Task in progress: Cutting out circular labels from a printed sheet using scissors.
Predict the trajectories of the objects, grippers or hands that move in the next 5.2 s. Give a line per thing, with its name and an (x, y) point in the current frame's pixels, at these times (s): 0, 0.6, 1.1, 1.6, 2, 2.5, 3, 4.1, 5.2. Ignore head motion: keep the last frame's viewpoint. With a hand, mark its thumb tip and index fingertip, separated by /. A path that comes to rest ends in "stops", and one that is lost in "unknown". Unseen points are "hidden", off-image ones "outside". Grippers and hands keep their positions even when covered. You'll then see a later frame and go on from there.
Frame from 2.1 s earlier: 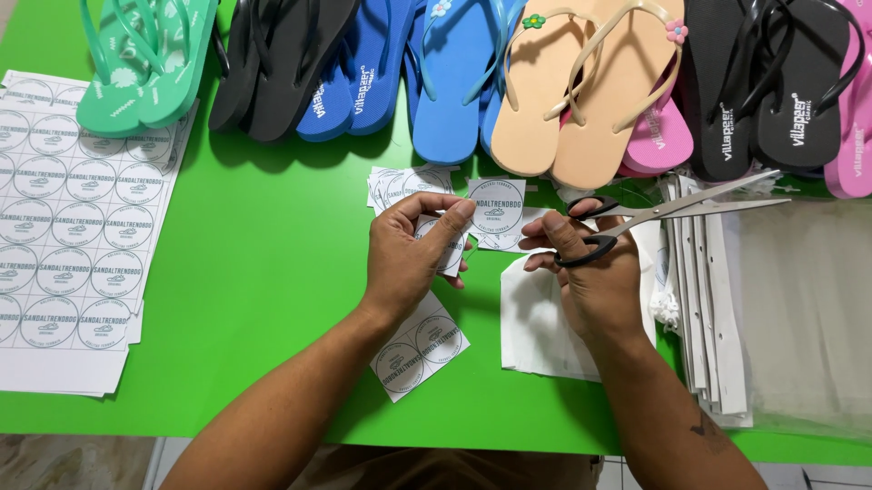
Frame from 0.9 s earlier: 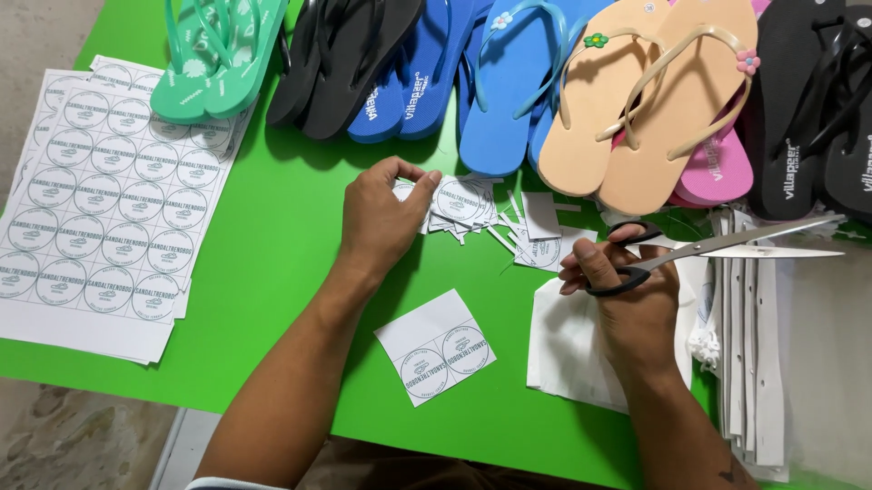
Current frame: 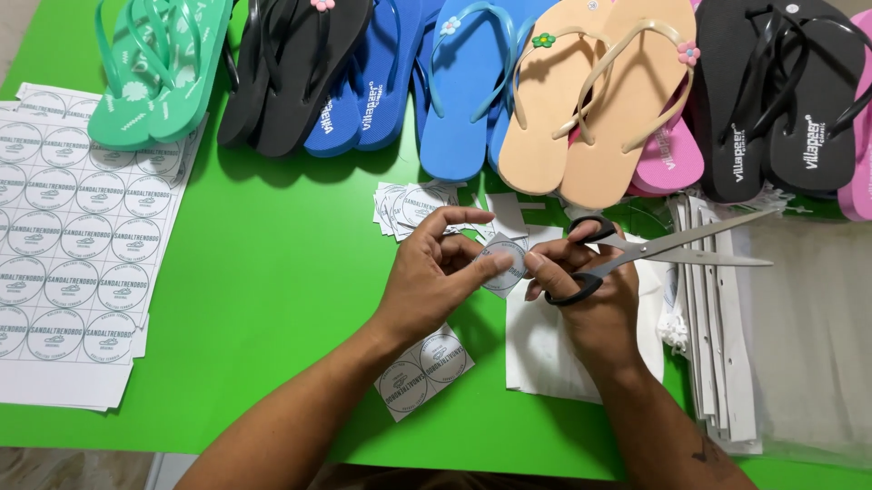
black-handled scissors: (640, 250) (628, 244) (616, 243) (626, 247) (525, 270) (500, 290) (499, 290) stops
square paper label with round logo: (503, 264) (496, 277) (507, 257) (505, 255) (447, 203) (451, 212) (451, 212) (446, 212) (439, 222)
left hand: (508, 262)/(492, 218) (509, 275)/(500, 232) (500, 244)/(486, 239) (508, 260)/(498, 266) (449, 203)/(440, 218) (456, 215)/(429, 232) (455, 214)/(429, 232) (453, 211)/(416, 234) (453, 211)/(453, 221)
right hand: (534, 255)/(568, 237) (522, 266)/(558, 241) (520, 269)/(558, 240) (527, 257)/(559, 240) (510, 304)/(486, 321) (487, 331)/(491, 351) (485, 326)/(495, 353) (481, 327)/(501, 357) (473, 337)/(502, 357)

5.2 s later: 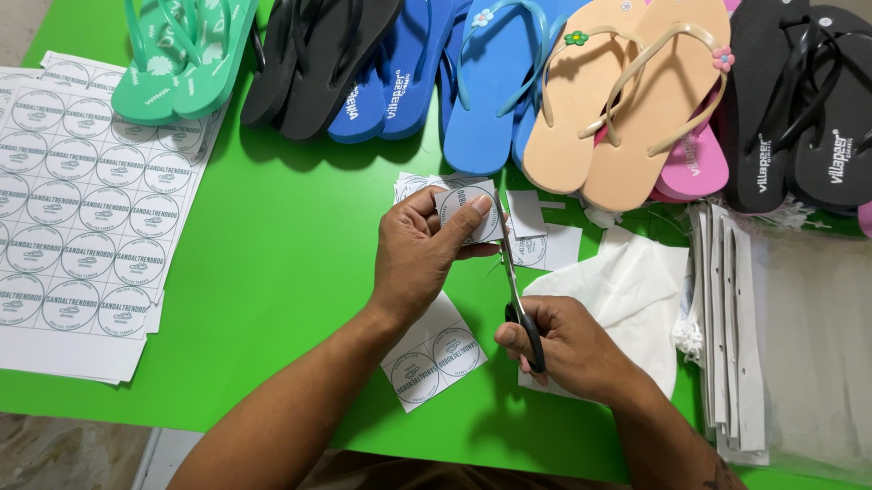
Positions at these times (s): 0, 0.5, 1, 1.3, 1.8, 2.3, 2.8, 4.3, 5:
black-handled scissors: (514, 286) (515, 283) (517, 280) (627, 249) (652, 261) (568, 259) (521, 286) stops
square paper label with round logo: (467, 214) (473, 218) (477, 223) (504, 250) (519, 247) (495, 210) (482, 202) stops
left hand: (482, 203)/(481, 213) (489, 210)/(487, 214) (494, 213)/(487, 225) (524, 244)/(510, 255) (525, 240)/(515, 246) (511, 224)/(494, 230) (497, 209)/(481, 221) stops
right hand: (492, 331)/(519, 353) (495, 328)/(519, 352) (494, 326)/(521, 348) (542, 274)/(560, 251) (540, 270)/(580, 249) (546, 291)/(520, 293) (505, 318)/(509, 347) stops

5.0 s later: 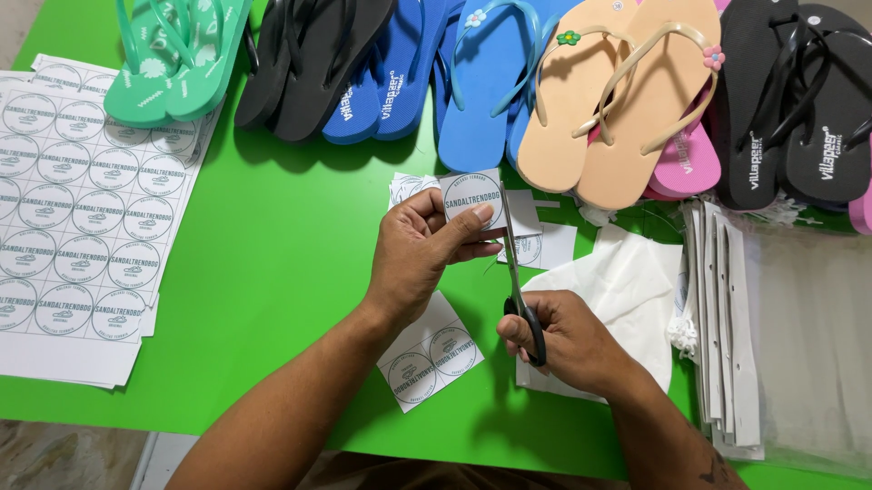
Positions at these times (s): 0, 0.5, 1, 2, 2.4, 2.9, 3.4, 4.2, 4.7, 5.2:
black-handled scissors: (514, 279) (511, 282) (512, 283) (514, 277) (663, 243) (647, 250) (659, 247) (653, 238) stops
square paper label with round logo: (471, 201) (466, 210) (467, 211) (476, 217) (499, 239) (509, 226) (422, 200) (441, 194) stops
left hand: (492, 207)/(477, 215) (489, 203)/(480, 210) (488, 204)/(482, 208) (496, 211)/(489, 216) (520, 239)/(507, 245) (506, 223)/(497, 233) (421, 188)/(393, 155) (422, 163)/(412, 165) (450, 198)/(443, 190) (427, 383)/(396, 324)
right hand: (496, 314)/(511, 348) (492, 318)/(509, 349) (494, 319)/(511, 351) (496, 317)/(510, 345) (566, 255)/(578, 238) (544, 262)/(576, 242) (558, 248)/(585, 234) (568, 226)/(597, 220) stops

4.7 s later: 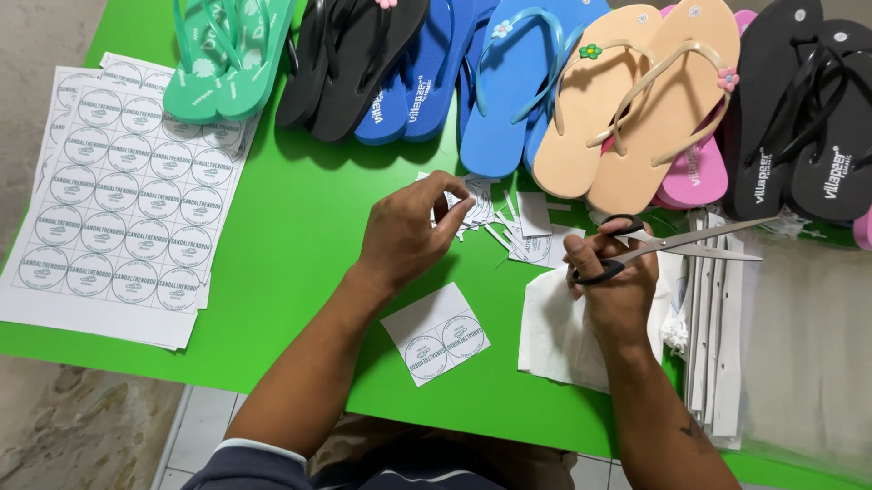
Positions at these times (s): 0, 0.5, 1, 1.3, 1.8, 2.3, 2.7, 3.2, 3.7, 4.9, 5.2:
black-handled scissors: (654, 245) (652, 245) (611, 260) (681, 255) (675, 254) (651, 260) (644, 263) (560, 262) (510, 301) (509, 292) (509, 293)
square paper label with round logo: (470, 203) (470, 203) (470, 203) (470, 203) (429, 190) stops
printed label sheet piece with blank margin: (435, 335) (441, 340) (513, 278) (572, 225) (571, 228) (540, 246) (527, 236) (463, 181) (468, 187) (485, 209) (485, 210)
pile of cut paper labels: (465, 204) (465, 204) (465, 204) (465, 204) (436, 195) (405, 204) stops
left hand: (467, 204)/(461, 196) (437, 362)/(413, 310) (507, 289)/(494, 236) (536, 258)/(514, 247) (489, 245)/(459, 195) (540, 260)/(527, 240) (511, 239)/(502, 250) (447, 195)/(442, 210) (454, 209)/(449, 209) (471, 225)/(471, 220) (471, 224)/(469, 226)
right hand: (573, 236)/(603, 229) (572, 236)/(604, 228) (528, 279)/(562, 247) (593, 228)/(635, 228) (593, 226)/(635, 223) (565, 245)/(602, 237) (559, 249)/(595, 237) (554, 284)/(513, 293) (503, 341)/(510, 350) (495, 326)/(508, 345) (494, 326)/(510, 344)

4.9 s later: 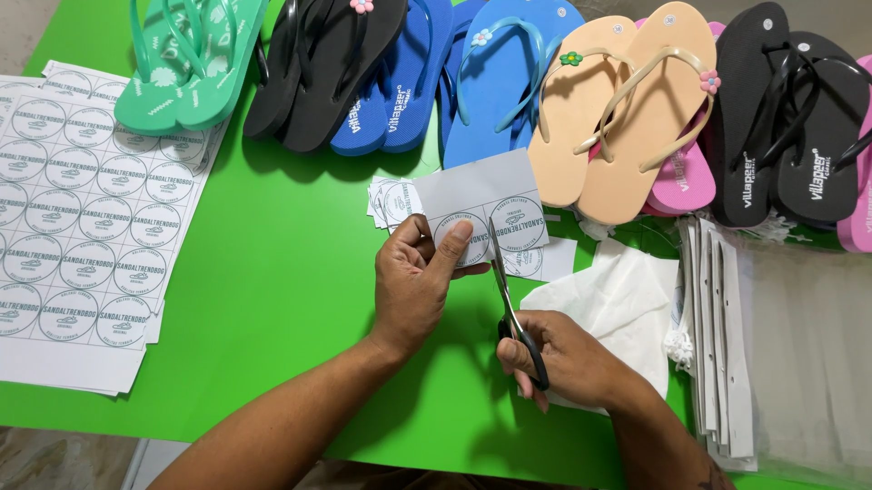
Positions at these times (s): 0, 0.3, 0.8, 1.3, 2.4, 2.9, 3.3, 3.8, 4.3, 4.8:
printed label sheet piece with blank margin: (481, 210) (481, 210) (480, 209) (478, 208) (468, 214) (475, 222) (477, 223) (482, 228) (491, 233) (501, 241)
left hand: (464, 230)/(464, 226) (464, 229)/(461, 232) (463, 229)/(463, 226) (462, 228)/(462, 220) (452, 220)/(455, 207) (463, 228)/(464, 221) (466, 229)/(467, 221) (469, 234)/(471, 220) (477, 240)/(480, 230) (487, 249)/(486, 242)

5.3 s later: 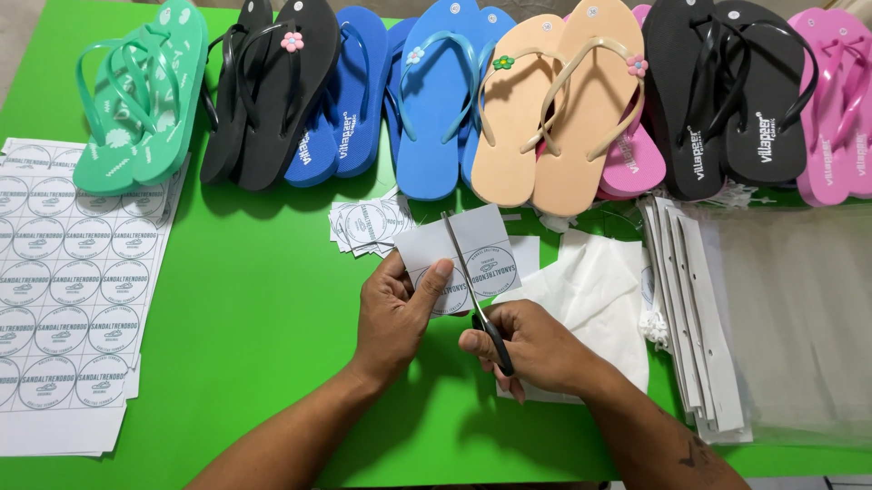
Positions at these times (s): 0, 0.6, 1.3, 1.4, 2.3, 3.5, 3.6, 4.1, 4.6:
black-handled scissors: (476, 299) (553, 237) (581, 238) (574, 241) (603, 232) (595, 232) (597, 233) (594, 244) (579, 238)
printed label sheet piece with blank margin: (458, 260) (425, 296) hidden hidden (422, 325) stops
single-label paper strip: hidden (481, 262) (481, 262) (477, 262) (503, 273) (495, 257) (497, 256) (486, 264) (461, 251)
left hand: (446, 267)/(448, 260) (434, 293)/(416, 294) (465, 302)/(463, 295) (464, 303)/(462, 298) (480, 310)/(471, 307) (445, 266)/(443, 267) (448, 260)/(444, 258) (465, 273)/(460, 282) (449, 258)/(442, 267)
right hand: (457, 338)/(492, 364) (504, 272)/(507, 298) (530, 242)/(531, 271) (502, 266)/(523, 273) (519, 257)/(547, 258) (515, 259)/(545, 259) (517, 257)/(549, 257) (507, 266)/(539, 267) (506, 263)/(515, 269)

